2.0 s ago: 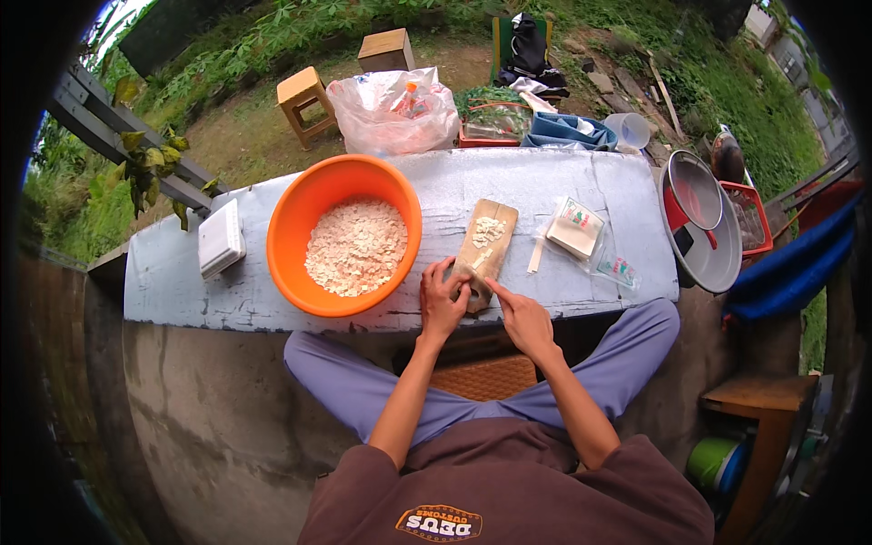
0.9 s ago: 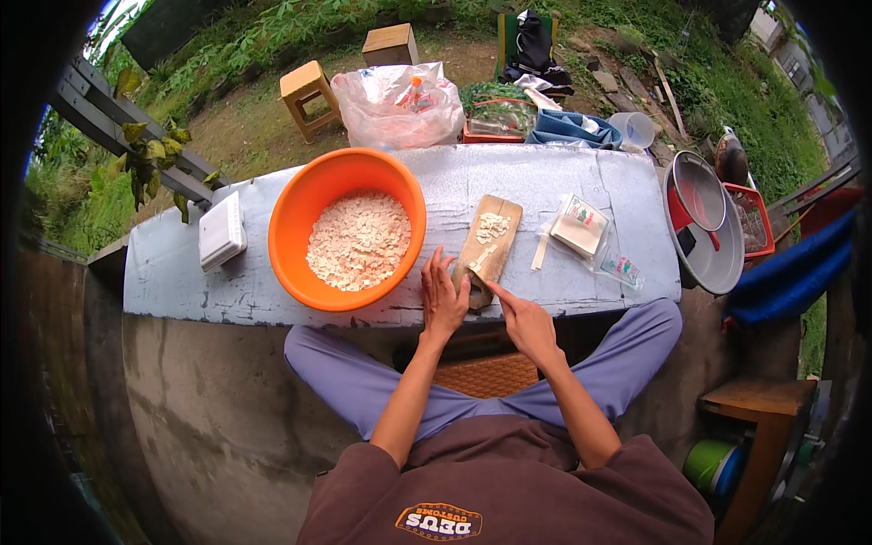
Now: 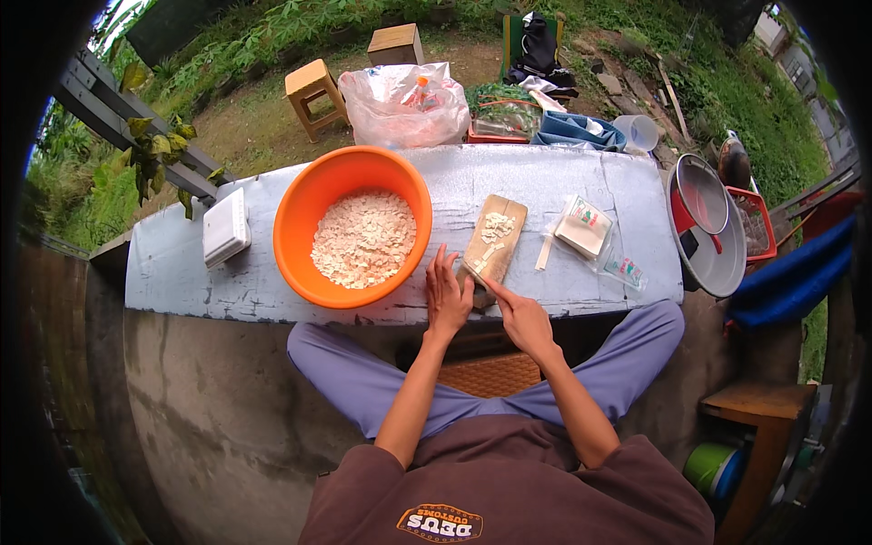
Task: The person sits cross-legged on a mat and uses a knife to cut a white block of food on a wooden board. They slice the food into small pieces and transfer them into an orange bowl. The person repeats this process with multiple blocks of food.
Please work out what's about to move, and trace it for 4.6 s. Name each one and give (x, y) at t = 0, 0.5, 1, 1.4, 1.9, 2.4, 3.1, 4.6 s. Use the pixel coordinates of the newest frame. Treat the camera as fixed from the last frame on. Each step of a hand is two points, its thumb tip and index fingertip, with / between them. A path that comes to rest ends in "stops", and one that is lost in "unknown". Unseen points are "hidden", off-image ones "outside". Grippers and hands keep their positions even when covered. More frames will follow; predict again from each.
black-handled kitchen knife: (481, 279) (504, 267) (544, 248) (560, 244) (557, 246) (562, 254) (520, 270) (505, 266)
white tofu strip: (541, 252) (541, 252) (541, 252) (541, 252) (541, 252) (543, 243) hidden (489, 261)
left hand: (468, 279)/(454, 253) (469, 273)/(455, 251) (510, 256)/(506, 222) (513, 225)/(510, 218) (538, 265)/(535, 257) (536, 264)/(535, 257) (472, 277)/(467, 270) (478, 274)/(488, 263)
right hand: (498, 299)/(487, 279) (515, 289)/(505, 266) (550, 279)/(547, 252) (558, 277)/(559, 249) (555, 276)/(558, 248) (559, 278)/(569, 253) (529, 295)/(528, 276) (514, 293)/(508, 267)

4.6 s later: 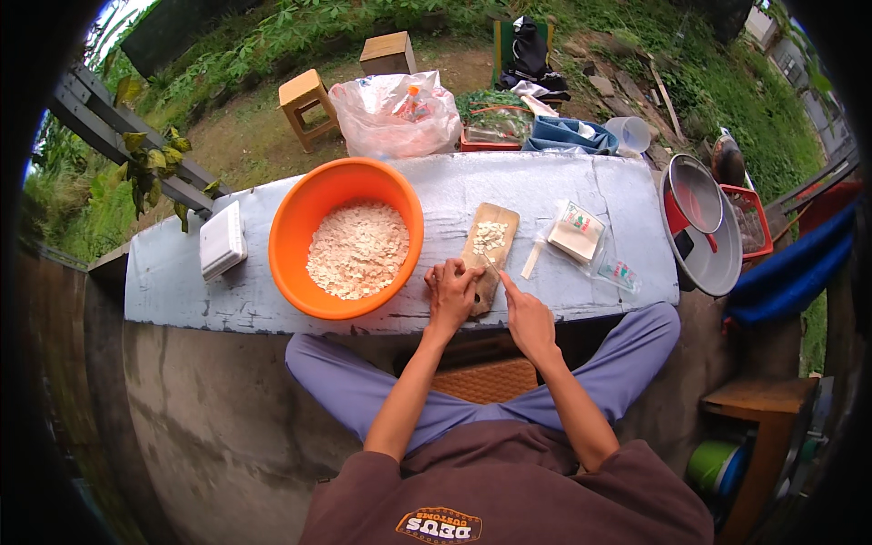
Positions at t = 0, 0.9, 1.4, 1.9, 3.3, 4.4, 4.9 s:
black-handled kitchen knife: (499, 272) (492, 279) (486, 276) (485, 280) (473, 284) (479, 280) (538, 259)
left hand: (472, 282)/(482, 271) (467, 284)/(473, 275) (465, 287)/(470, 278) (460, 289)/(465, 279) (457, 290)/(455, 281) (460, 286)/(455, 278) (498, 274)/(489, 238)
right hand: (509, 300)/(502, 274) (501, 305)/(494, 279) (495, 304)/(489, 279) (494, 305)/(486, 282) (485, 308)/(478, 284) (491, 306)/(487, 280) (540, 282)/(541, 260)

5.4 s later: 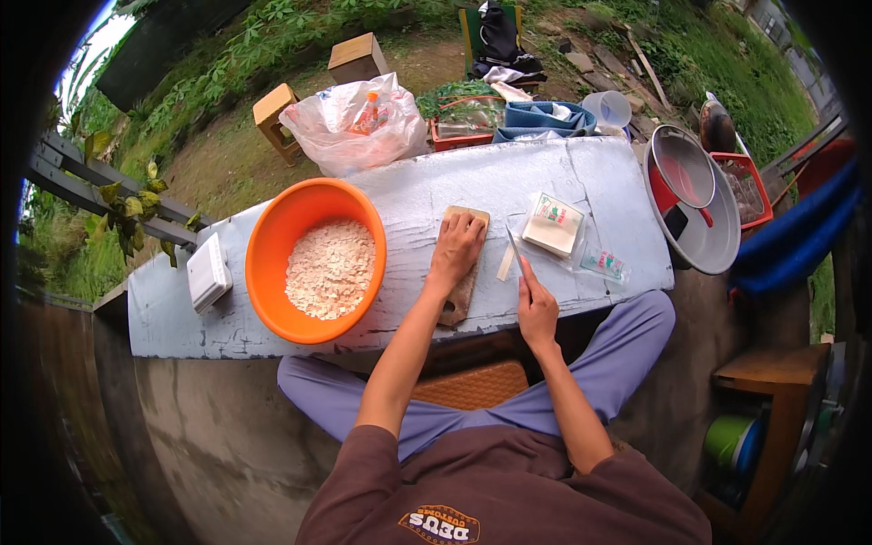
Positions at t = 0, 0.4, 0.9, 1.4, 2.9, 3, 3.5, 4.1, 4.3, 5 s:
black-handled kitchen knife: (518, 253) (517, 254) (520, 256) (519, 256) (519, 251) (518, 251) (520, 253) (520, 251) (519, 251) (487, 284)
white tofu strip: (504, 263) (504, 263) (504, 263) (504, 263) hidden hidden hidden (512, 271) (512, 271) (460, 266)
left hand: (483, 234)/(483, 226) (478, 254)/(454, 226) (470, 292)/(450, 267) (484, 251)/(455, 216) (507, 267)/(505, 260) (509, 270)/(507, 261) (511, 276)/(509, 271) (504, 274)/(502, 263) (504, 275)/(502, 271) (455, 277)/(456, 268)
right hand: (523, 282)/(524, 257) (522, 280)/(523, 256) (523, 281)/(524, 258) (523, 281)/(523, 258) (523, 278)/(526, 255) (523, 279)/(524, 256) (524, 277)/(526, 255) (524, 277)/(526, 255) (523, 278)/(524, 257) (492, 304)/(486, 283)

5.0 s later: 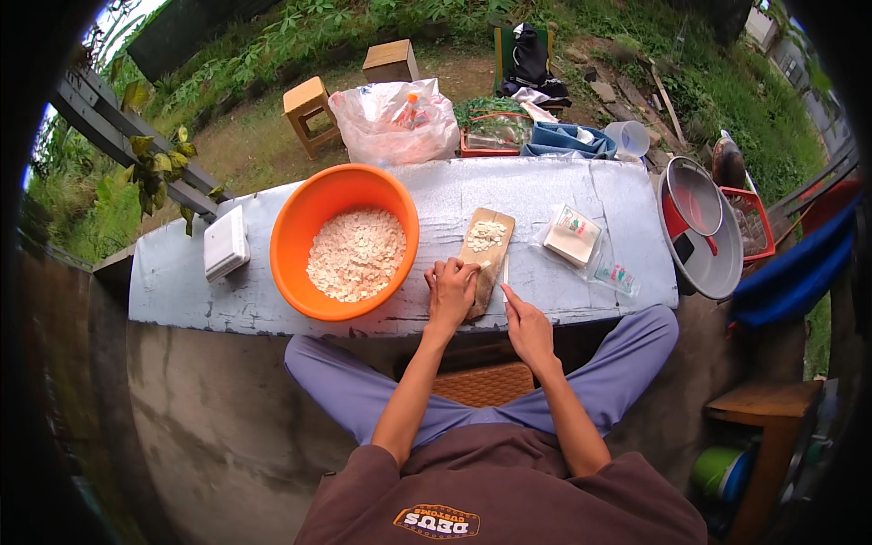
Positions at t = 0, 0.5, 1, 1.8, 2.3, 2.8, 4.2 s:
black-handled kitchen knife: (504, 286) (501, 283) (495, 276) (486, 276) (485, 281) (481, 287) (470, 282)
left hand: (474, 277)/(476, 269) (474, 285)/(485, 270) (474, 283)/(481, 274) (469, 286)/(475, 277) (466, 288)/(472, 278) (463, 289)/(467, 280) (458, 298)/(459, 288)
right hand: (508, 306)/(503, 286) (512, 311)/(506, 285) (508, 309)/(499, 278) (500, 307)/(490, 277) (499, 310)/(489, 281) (497, 312)/(484, 286) (485, 310)/(473, 284)

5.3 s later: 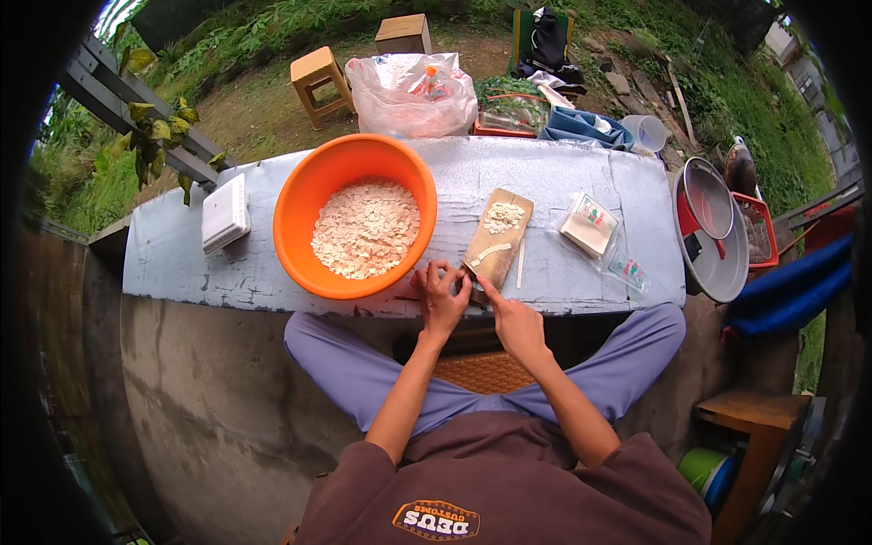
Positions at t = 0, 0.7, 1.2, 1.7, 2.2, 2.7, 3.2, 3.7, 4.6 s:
black-handled kitchen knife: (478, 278) (503, 269) (548, 246) (548, 246) (548, 244) (547, 244) (546, 245) (546, 245) (515, 269)
white tofu strip: (520, 264) (520, 264) (520, 264) (520, 264) (520, 264) (525, 283) (530, 301) (532, 293) (503, 253)
left hand: (466, 278)/(461, 276) (466, 286)/(467, 269) (520, 253)/(527, 220) (520, 219)/(519, 207) (516, 244)/(513, 231) (517, 285)/(514, 277) (512, 296)/(514, 289) (510, 296)/(512, 291) (490, 267)/(496, 257)
right hand: (493, 307)/(481, 277) (512, 297)/(506, 269) (553, 277)/(549, 247) (550, 277)/(548, 248) (550, 275)/(548, 246) (549, 276)/(547, 246) (548, 277)/(546, 246) (549, 276)/(546, 247) (524, 296)/(518, 270)

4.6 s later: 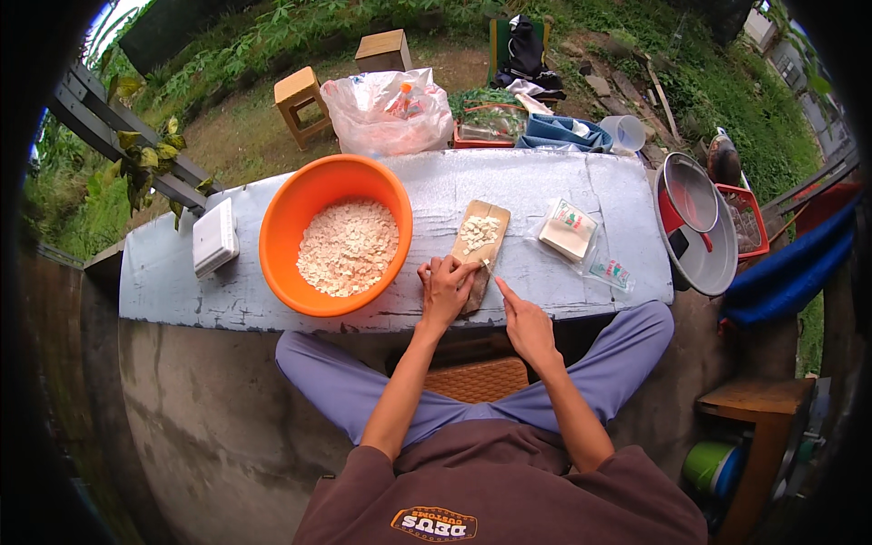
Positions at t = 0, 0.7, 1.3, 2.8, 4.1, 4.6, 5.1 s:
black-handled kitchen knife: (496, 278) (483, 269) (476, 276) (461, 284) (477, 272) (509, 264) (518, 259)
small wooden cutting board: (476, 252) (476, 252) (476, 252) (476, 252) (476, 252) (476, 252) (449, 259)
white tofu strip: (482, 263) (482, 263) (479, 266) (473, 268) (472, 262) (468, 267) (444, 272)
left hand: (472, 278)/(477, 267) (466, 280)/(473, 271) (460, 282)/(465, 275) (448, 285)/(443, 284) (470, 287)/(460, 260) (480, 305)/(449, 257) (456, 315)/(421, 270)
right hand: (506, 305)/(499, 279) (496, 302)/(488, 272) (488, 305)/(480, 277) (475, 314)/(464, 284) (487, 301)/(485, 274) (512, 289)/(512, 261) (521, 286)/(522, 260)

